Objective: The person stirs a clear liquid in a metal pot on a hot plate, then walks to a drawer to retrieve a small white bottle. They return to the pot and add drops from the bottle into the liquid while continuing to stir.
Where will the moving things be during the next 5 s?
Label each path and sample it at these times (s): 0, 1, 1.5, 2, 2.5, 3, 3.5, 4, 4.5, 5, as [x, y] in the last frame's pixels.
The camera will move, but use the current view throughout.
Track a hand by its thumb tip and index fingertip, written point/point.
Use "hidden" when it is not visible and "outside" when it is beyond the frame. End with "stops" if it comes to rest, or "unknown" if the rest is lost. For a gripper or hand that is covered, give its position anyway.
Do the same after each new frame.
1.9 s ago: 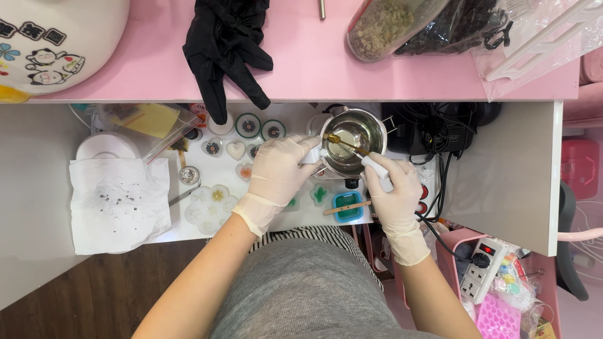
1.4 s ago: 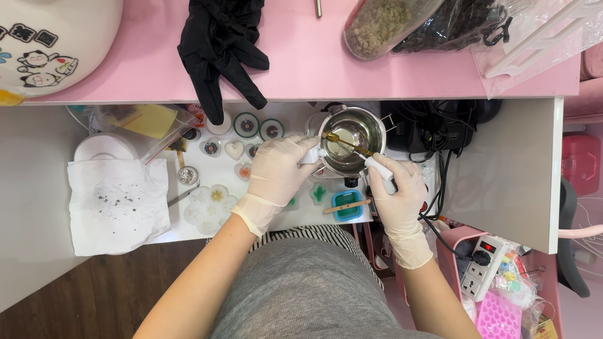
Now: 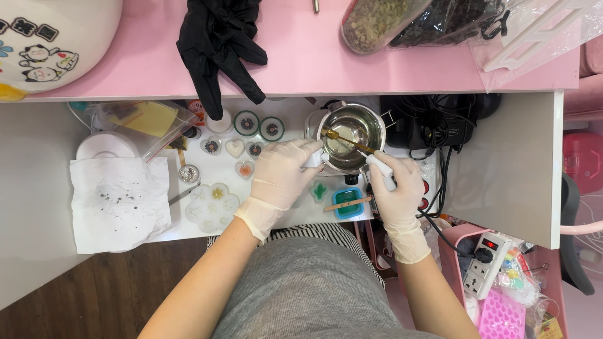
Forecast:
small white bottle: [314, 159] [327, 166] [332, 174] [341, 190] [343, 199] [347, 181] [341, 165] [332, 160] [328, 161] [323, 162]
white cap with applicator: [380, 166] [386, 170] [377, 172] [367, 182] [371, 188] [388, 173] [421, 162] [419, 169] [397, 178] [396, 176]
left hand: [321, 166]/[321, 143] [326, 172]/[334, 148] [336, 182]/[339, 158] [355, 203]/[352, 179] [359, 214]/[349, 197] [357, 193]/[356, 170] [353, 176]/[352, 156] [341, 169]/[341, 149] [339, 170]/[336, 147] [334, 171]/[331, 149]
right hand: [372, 167]/[378, 155] [389, 163]/[380, 167] [374, 169]/[370, 168] [364, 177]/[360, 175] [369, 180]/[362, 184] [387, 165]/[380, 167] [425, 152]/[412, 154] [418, 165]/[417, 158] [395, 175]/[398, 167] [392, 174]/[398, 167]

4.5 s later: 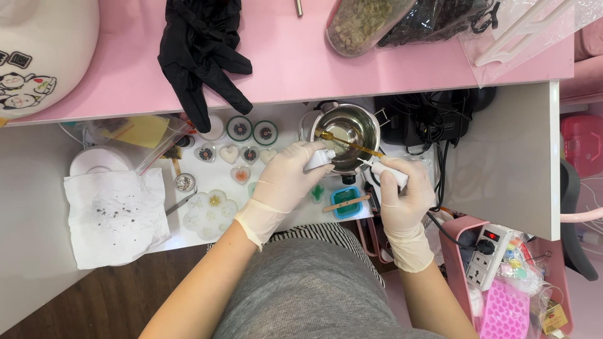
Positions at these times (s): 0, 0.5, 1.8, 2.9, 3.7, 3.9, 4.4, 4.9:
small white bottle: [318, 159] [314, 160] [308, 159] [306, 159] [323, 161] [323, 158] [328, 149] [321, 150]
white cap with applicator: [389, 173] [389, 171] [360, 167] [392, 165] [352, 155] [348, 151] [351, 146] [383, 147]
left hand: [330, 169]/[326, 145] [326, 169]/[322, 147] [321, 167]/[316, 144] [318, 167]/[312, 145] [330, 169]/[331, 146] [331, 167]/[329, 148] [333, 158]/[328, 145] [329, 161]/[332, 141]
right hand: [387, 170]/[390, 162] [385, 169]/[390, 161] [350, 165]/[358, 155] [390, 157]/[390, 152] [352, 152]/[350, 148] [345, 146]/[344, 144] [352, 140]/[345, 142] [386, 138]/[375, 141]

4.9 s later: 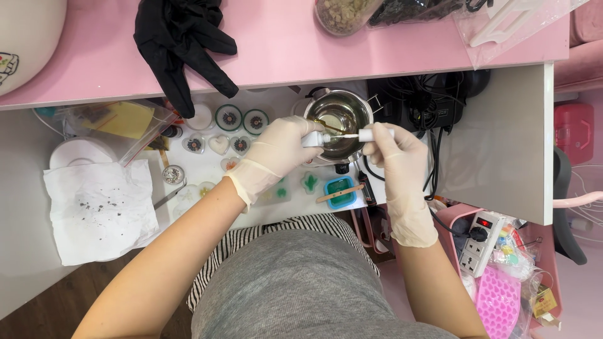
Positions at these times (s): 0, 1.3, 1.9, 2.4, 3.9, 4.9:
small white bottle: [312, 139] [304, 138] [298, 141] [301, 141] [304, 144] [318, 152]
white cap with applicator: [375, 135] [391, 147] [356, 143] [369, 141] [372, 139] [345, 148]
left hand: [320, 151]/[324, 130] [312, 149]/[311, 128] [309, 149]/[304, 132] [310, 150]/[309, 129] [313, 152]/[316, 130] [324, 159]/[331, 139]
right hand: [377, 126]/[367, 129] [388, 143]/[385, 137] [349, 139]/[356, 136] [367, 136]/[368, 131] [382, 129]/[370, 136] [358, 148]/[356, 127]

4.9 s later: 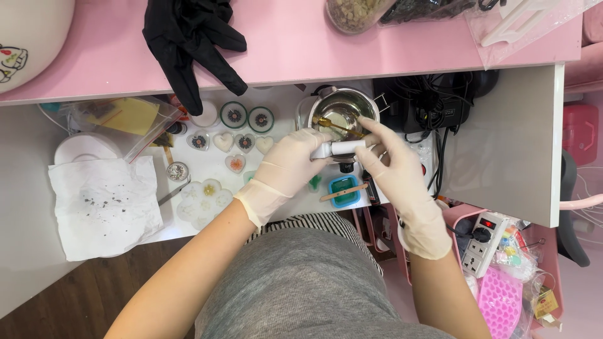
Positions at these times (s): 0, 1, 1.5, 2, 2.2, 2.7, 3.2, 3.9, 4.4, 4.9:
small white bottle: [321, 151] [341, 178] [349, 189] [381, 204] [402, 193] [421, 173] [440, 153] stops
white cap with applicator: [349, 147] [374, 160] [379, 175] [394, 202] [428, 190] [440, 172] [451, 154] stops
gold stirring spoon: [344, 129] [344, 129] [344, 129] [344, 129] [344, 129] [344, 129] [348, 128] [360, 136] [361, 138] [367, 134]
left hand: [327, 158]/[334, 137] [348, 162]/[365, 163] [357, 174]/[371, 175] [388, 217]/[387, 188] [403, 213]/[398, 178] [317, 167]/[301, 137] [309, 169]/[295, 166] stops
right hand: [361, 147]/[360, 126] [383, 162]/[381, 147] [378, 177]/[373, 168] [401, 203]/[399, 194] [436, 190]/[436, 183] [449, 153]/[455, 147] [377, 136]/[374, 129] [395, 141]/[388, 139] [397, 139]/[390, 137] [399, 138]/[392, 136]

